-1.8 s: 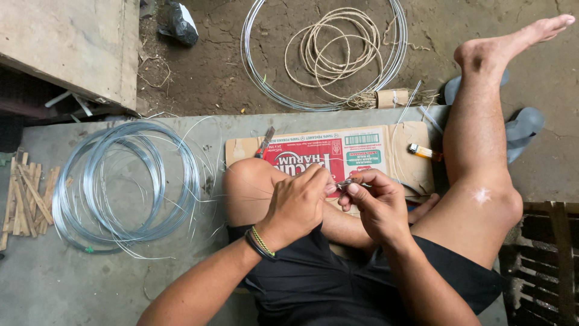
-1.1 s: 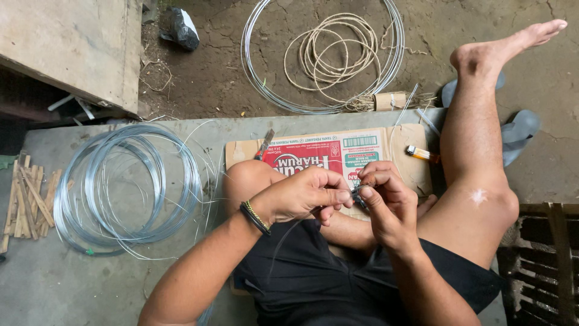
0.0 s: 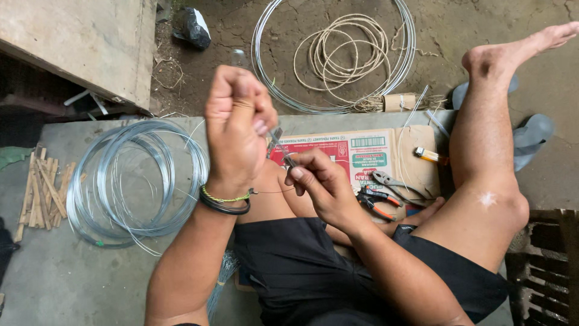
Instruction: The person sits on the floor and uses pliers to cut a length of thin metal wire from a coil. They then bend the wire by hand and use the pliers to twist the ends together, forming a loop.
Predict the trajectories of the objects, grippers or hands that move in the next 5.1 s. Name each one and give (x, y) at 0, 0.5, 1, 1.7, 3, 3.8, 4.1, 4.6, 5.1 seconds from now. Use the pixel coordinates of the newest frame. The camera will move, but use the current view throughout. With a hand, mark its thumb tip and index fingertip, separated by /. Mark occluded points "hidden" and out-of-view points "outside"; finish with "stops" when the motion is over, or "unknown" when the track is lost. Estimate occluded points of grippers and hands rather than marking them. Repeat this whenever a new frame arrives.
black and orange cutting pliers: (373, 199) (373, 199) (373, 199) (373, 199) (373, 199) (362, 186) (321, 212) (303, 218) (303, 218)
doubled wire with looped end: (267, 122) (203, 121) (247, 100) (218, 109) (232, 249) (258, 216) (265, 219) (269, 220) (271, 222)
length of thin wire: (267, 192) (256, 194) (264, 188) (259, 195) (256, 201) (240, 200) (246, 196) stops
left hand: (244, 80)/(248, 94) (144, 71)/(157, 96) (191, 20)/(206, 42) (145, 46)/(162, 59) (290, 233)/(289, 238) (270, 212)/(277, 210) (278, 214)/(285, 211) (283, 217)/(290, 214) (285, 220)/(292, 216)
right hand: (297, 171)/(291, 168) (283, 183)/(278, 186) (306, 174)/(301, 180) (303, 190)/(295, 193) (304, 237)/(298, 231) (364, 201)/(367, 184) (320, 229)/(319, 217) (301, 242)/(299, 227) (302, 238)/(301, 221)

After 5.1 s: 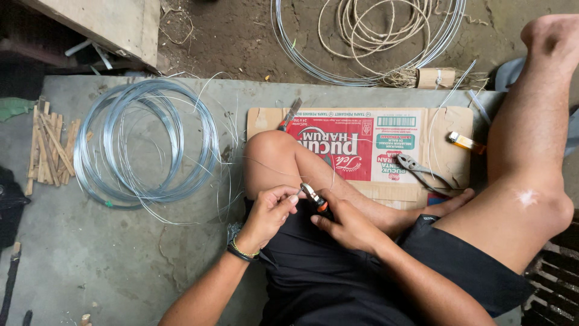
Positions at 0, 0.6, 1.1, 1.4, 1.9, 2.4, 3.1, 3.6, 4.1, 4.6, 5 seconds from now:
black and orange cutting pliers: (318, 203) (320, 203) (353, 179) (382, 160) stops
doubled wire with looped end: (280, 200) (281, 200) (223, 232) (295, 158) (395, 181) (389, 156) (390, 153) (414, 150) (421, 164) (367, 164) (365, 165)
length of thin wire: (258, 168) (257, 167) hidden hidden hidden hidden hidden hidden hidden (340, 129) (291, 101)
left hand: (296, 198)/(304, 194) (297, 199)/(305, 196) (301, 202)/(308, 199) (351, 224)/(350, 225) (397, 238)/(408, 238) (332, 138)/(333, 131) (333, 142)/(341, 132) (349, 140)/(360, 132) (375, 170)/(382, 164) (342, 107)/(341, 100) (227, 75)/(237, 75)
right hand: (313, 219)/(313, 201) (311, 217)/(310, 202) (342, 187)/(350, 169) (374, 170)/(378, 159) (391, 169)/(381, 171) (388, 165)/(381, 162) (384, 165)/(388, 150) (408, 160)/(409, 145) (421, 164)/(417, 154) (374, 178)/(372, 166) (371, 180)/(369, 169)

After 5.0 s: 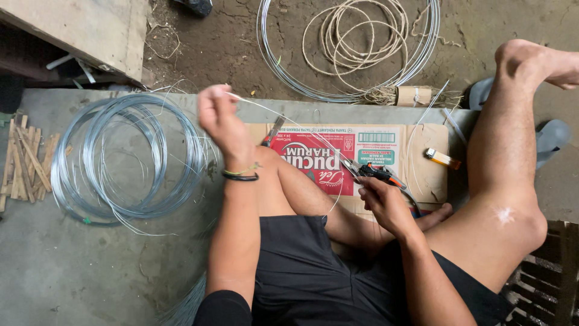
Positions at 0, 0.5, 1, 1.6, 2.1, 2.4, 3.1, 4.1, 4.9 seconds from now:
length of thin wire: (280, 113) (347, 193) (378, 214) (359, 213) (270, 229) (292, 232) (284, 230) (285, 231) (302, 207)
loose tangle of thin wire: (154, 163) (154, 163) (154, 163) (154, 163) (154, 163) (154, 163) (163, 171) (162, 171) (161, 166)
left hand: (215, 88)/(225, 88) (320, 198)/(326, 193) (289, 186)/(285, 165) (269, 209)/(272, 197) (317, 239)/(325, 219) (248, 185)/(247, 178) (216, 150)/(215, 148) (218, 173)/(218, 164) (218, 167)/(216, 155)
right hand: (360, 191)/(358, 180) (386, 172)/(376, 160) (413, 174)/(403, 167) (390, 181)/(381, 183) (345, 203)/(335, 206) (345, 204)/(335, 207) (344, 204)/(334, 206) (347, 201)/(339, 207) (385, 191)/(374, 195)

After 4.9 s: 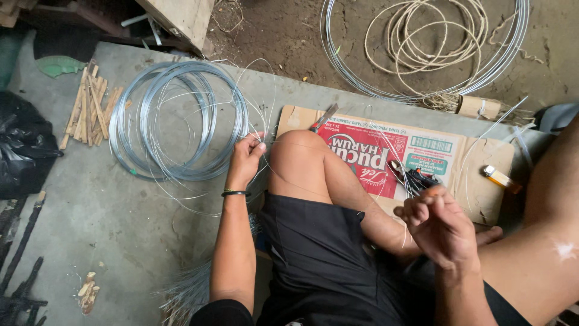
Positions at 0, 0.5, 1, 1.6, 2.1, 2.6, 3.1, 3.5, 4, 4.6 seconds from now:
length of thin wire: (344, 199) (345, 204) (323, 218) (346, 223) (423, 247) (420, 252) (419, 252) (418, 261) (325, 288) (233, 244)
loose tangle of thin wire: (213, 136) (202, 135) (200, 125) (196, 119) (160, 103) (184, 115) (182, 123) (181, 130) (189, 141) (193, 141)
left hand: (264, 146)/(264, 134) (259, 136)/(255, 119) (239, 122)/(238, 106) (212, 111)/(213, 101) (147, 102)/(162, 100) (198, 124)/(204, 106) (200, 127)/(196, 100) (215, 127)/(228, 122) (244, 152)/(257, 141) (151, 146)/(161, 121)
right hand: (437, 200)/(424, 201) (428, 213)/(415, 219) (381, 235)/(369, 241) (396, 245)/(385, 249) (462, 215)/(448, 219) (455, 202)/(442, 205) (449, 203)/(435, 207) (482, 200)/(465, 204) (325, 167)/(316, 173) (313, 141)/(308, 148)

